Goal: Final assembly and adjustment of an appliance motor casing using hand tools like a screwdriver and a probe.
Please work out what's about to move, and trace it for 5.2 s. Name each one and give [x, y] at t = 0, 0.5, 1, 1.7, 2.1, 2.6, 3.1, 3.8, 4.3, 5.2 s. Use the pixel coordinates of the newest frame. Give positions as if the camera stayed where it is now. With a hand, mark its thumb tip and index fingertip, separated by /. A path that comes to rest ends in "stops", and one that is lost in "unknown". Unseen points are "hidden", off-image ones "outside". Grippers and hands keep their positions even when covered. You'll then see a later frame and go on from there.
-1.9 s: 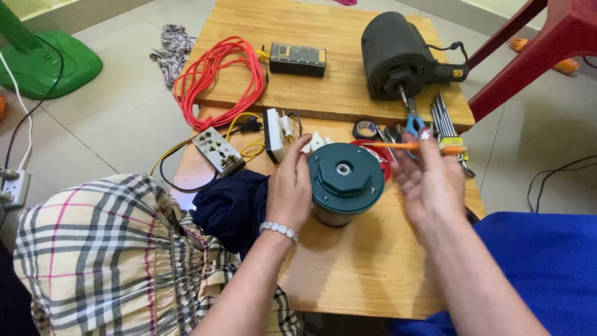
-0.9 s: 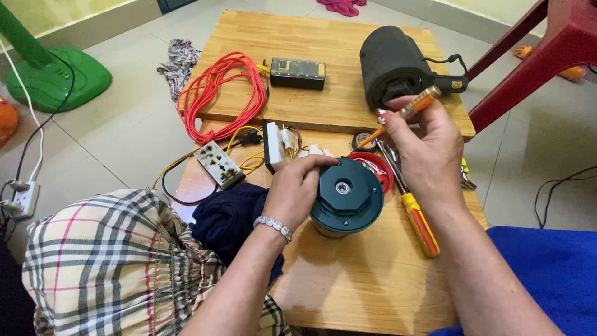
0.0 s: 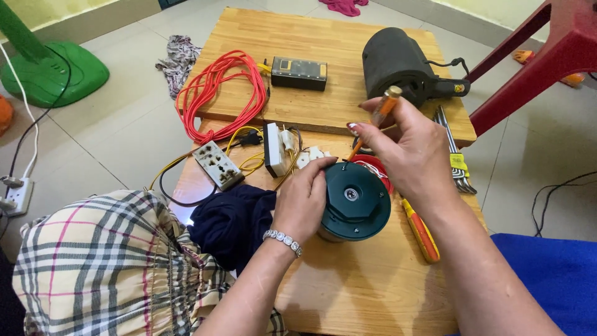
orange tester screwdriver: [373, 125] [359, 124] [347, 123] [414, 161] [412, 163] [404, 152] [427, 125] [404, 132] stops
left hand: [318, 172]/[336, 156] [317, 172]/[335, 156] [318, 173]/[336, 157] [307, 182]/[314, 162] [355, 186]/[325, 148] [376, 205]/[335, 154] [376, 208]/[353, 169] stops
right hand: [359, 125]/[366, 104] [342, 125]/[359, 115] [353, 139]/[356, 126] [393, 172]/[394, 170] [400, 163]/[394, 161] [394, 149]/[388, 155] [420, 116]/[409, 125] [398, 124]/[391, 127] [394, 128]/[387, 126] [394, 128]/[387, 127]

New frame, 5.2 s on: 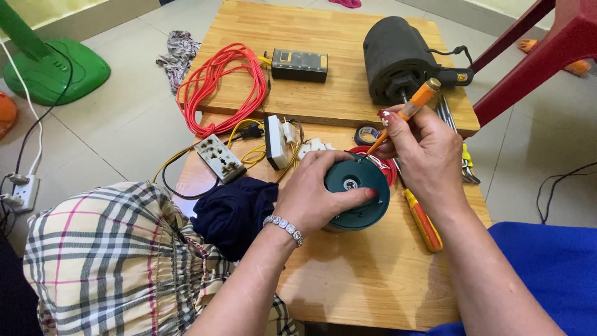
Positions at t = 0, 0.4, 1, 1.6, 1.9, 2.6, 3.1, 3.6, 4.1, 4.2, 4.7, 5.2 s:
orange tester screwdriver: [399, 119] [393, 121] [396, 119] [393, 118] [385, 117] [387, 118] [383, 117] [374, 114] [385, 112] stops
right hand: [391, 113]/[385, 113] [385, 118]/[379, 116] [385, 114]/[381, 112] [382, 116]/[377, 113] [373, 119]/[369, 111] [374, 120]/[373, 114] [372, 121]/[372, 116] [373, 133]/[368, 115] [376, 132]/[378, 115] [377, 132]/[378, 115] [376, 135]/[376, 119] [374, 133]/[374, 118]

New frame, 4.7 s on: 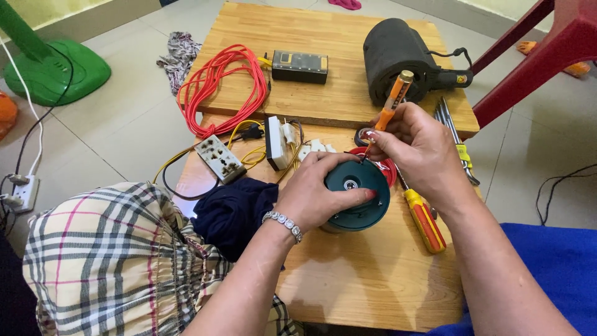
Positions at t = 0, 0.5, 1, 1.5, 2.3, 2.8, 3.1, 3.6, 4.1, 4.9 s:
orange tester screwdriver: [386, 115] [388, 115] [380, 117] [387, 115] [382, 112] [391, 118] stops
right hand: [376, 135]/[376, 119] [374, 134]/[374, 119] [371, 136]/[374, 119] [375, 133]/[376, 118] [368, 132]/[375, 120] [367, 135]/[379, 127] [372, 139]/[373, 130] [379, 141]/[378, 126] stops

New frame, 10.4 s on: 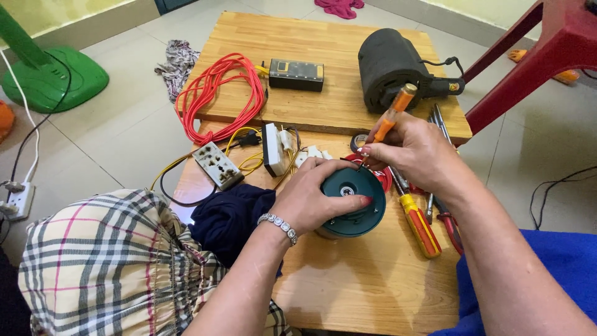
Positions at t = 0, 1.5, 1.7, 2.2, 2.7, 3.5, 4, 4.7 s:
green and silver motor casing: [350, 199] [338, 198] [343, 206] [338, 224] [329, 216] [326, 212] [327, 207] [329, 206]
orange tester screwdriver: [387, 125] [419, 201] [417, 212] [391, 225] [377, 224] [354, 257] [349, 245] [346, 244]
left hand: [367, 203]/[354, 168] [337, 181]/[313, 168] [351, 192]/[320, 177] [296, 195]/[310, 180] [331, 207]/[295, 189] [299, 187]/[295, 187] [304, 193]/[307, 187] [308, 193]/[309, 186]
right hand: [373, 151]/[371, 143] [393, 186]/[397, 181] [387, 189]/[385, 197] [352, 234]/[381, 196] [346, 241]/[366, 194] [346, 267]/[350, 233] [358, 259]/[352, 240] [356, 257]/[347, 238]

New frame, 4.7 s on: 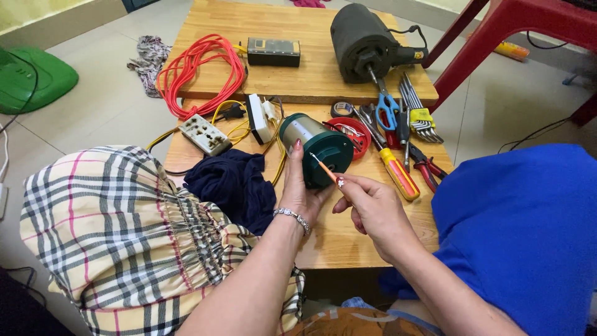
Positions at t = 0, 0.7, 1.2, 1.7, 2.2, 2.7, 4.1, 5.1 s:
orange tester screwdriver: [334, 177] [337, 173] [340, 171] [343, 172] [358, 164] [360, 166] [342, 172] [344, 176]
small metal screw: hidden hidden hidden hidden hidden [306, 178] [292, 139] [311, 150]
left hand: [297, 133]/[295, 141] [310, 125]/[290, 142] [313, 123]/[288, 143] [312, 124]/[287, 146] [323, 134]/[294, 138] [289, 170]/[291, 165] [291, 137]/[293, 137] [308, 144]/[313, 144]
right hand: [343, 185]/[334, 175] [342, 184]/[334, 170] [345, 182]/[336, 165] [349, 181]/[341, 167] [365, 176]/[360, 161] [360, 179]/[355, 168] [346, 184]/[341, 166] [346, 187]/[341, 168]

